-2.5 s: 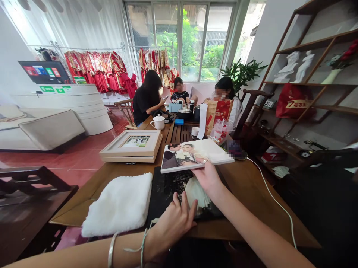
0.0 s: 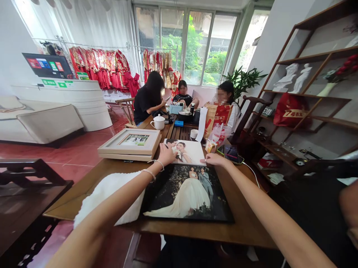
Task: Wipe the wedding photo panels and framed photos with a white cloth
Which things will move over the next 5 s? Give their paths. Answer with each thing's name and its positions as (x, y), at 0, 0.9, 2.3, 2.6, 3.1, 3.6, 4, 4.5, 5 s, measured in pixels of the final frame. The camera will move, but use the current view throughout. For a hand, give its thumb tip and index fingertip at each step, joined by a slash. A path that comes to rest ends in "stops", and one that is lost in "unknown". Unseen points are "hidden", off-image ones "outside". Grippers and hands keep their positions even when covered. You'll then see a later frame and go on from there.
white folded cloth: (111, 199) (136, 180) (135, 172) (155, 178) (157, 180) (153, 171) (153, 168) (148, 161) (157, 168)
left hand: (178, 153)/(170, 144) (114, 176)/(122, 179) (143, 183)/(132, 172) (157, 190)/(157, 172) (154, 196)/(164, 173) (153, 186)/(167, 163) (154, 180)/(153, 165) (153, 174)/(147, 169) (154, 181)/(155, 168)
right hand: (201, 163)/(208, 162) (219, 194)/(216, 185) (219, 171)/(219, 171) (215, 174)/(216, 170) (211, 179)/(210, 173) (213, 177)/(211, 172) (215, 177)/(212, 173) (213, 179)/(212, 172) (212, 179)/(210, 172)

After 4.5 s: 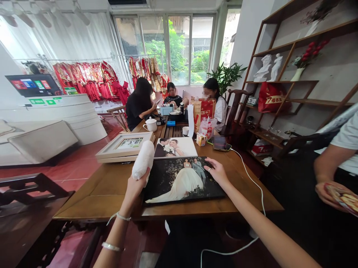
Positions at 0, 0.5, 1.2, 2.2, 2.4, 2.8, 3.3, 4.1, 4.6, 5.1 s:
white folded cloth: (144, 160) (153, 165) (155, 164) (160, 164) (161, 183) (165, 169) (166, 184) (186, 176) (192, 163) (185, 191)
left hand: (149, 169)/(144, 167) (151, 176)/(151, 165) (149, 175)/(151, 159) (163, 175)/(169, 160) (162, 201)/(174, 178) (171, 181)/(175, 163) (172, 200)/(178, 176) (199, 194)/(195, 169) (205, 178)/(200, 158) (195, 206)/(196, 180)

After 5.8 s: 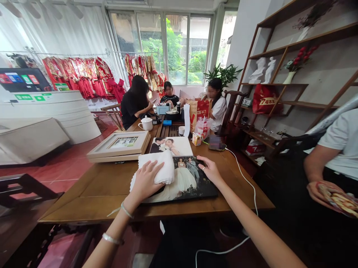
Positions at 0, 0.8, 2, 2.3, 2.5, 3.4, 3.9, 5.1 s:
white folded cloth: (154, 169) (157, 173) (158, 177) (158, 177) (160, 171) (161, 171) (156, 180) (155, 170)
left hand: (163, 183)/(163, 164) (167, 178)/(164, 166) (168, 191)/(170, 170) (161, 193)/(173, 172) (166, 182)/(172, 166) (165, 183)/(174, 167) (153, 197)/(172, 175) (158, 178)/(164, 160)

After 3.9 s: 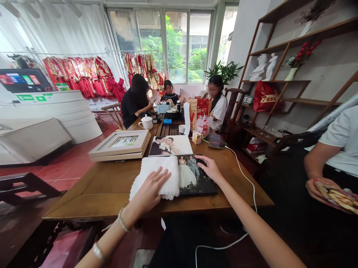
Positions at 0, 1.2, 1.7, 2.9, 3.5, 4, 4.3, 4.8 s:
white folded cloth: (157, 178) (156, 168) (159, 193) (182, 166) (163, 171) (153, 186) (156, 169) (152, 181)
left hand: (154, 194)/(172, 173) (159, 175)/(165, 159) (160, 206)/(172, 178) (189, 175)/(189, 157) (167, 180)/(171, 161) (146, 203)/(164, 175) (154, 180)/(165, 161) (147, 197)/(162, 172)

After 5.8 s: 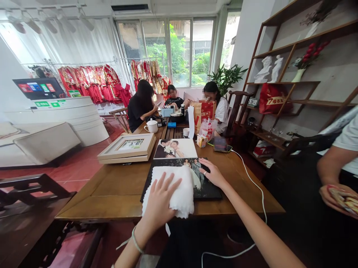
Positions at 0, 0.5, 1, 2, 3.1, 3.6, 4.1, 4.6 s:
white folded cloth: (170, 191) (186, 170) (191, 175) (168, 167) (183, 176) (162, 167) (153, 190) (158, 168)
left hand: (169, 205)/(180, 179) (194, 183)/(194, 164) (201, 187)/(201, 166) (175, 174)/(175, 160) (184, 188)/(193, 171) (164, 175)/(171, 162) (148, 205)/(163, 181) (161, 176)/(166, 162)
right hand: (200, 168)/(197, 161) (201, 168)/(197, 161) (206, 161)/(200, 159) (198, 169)/(197, 161) stops

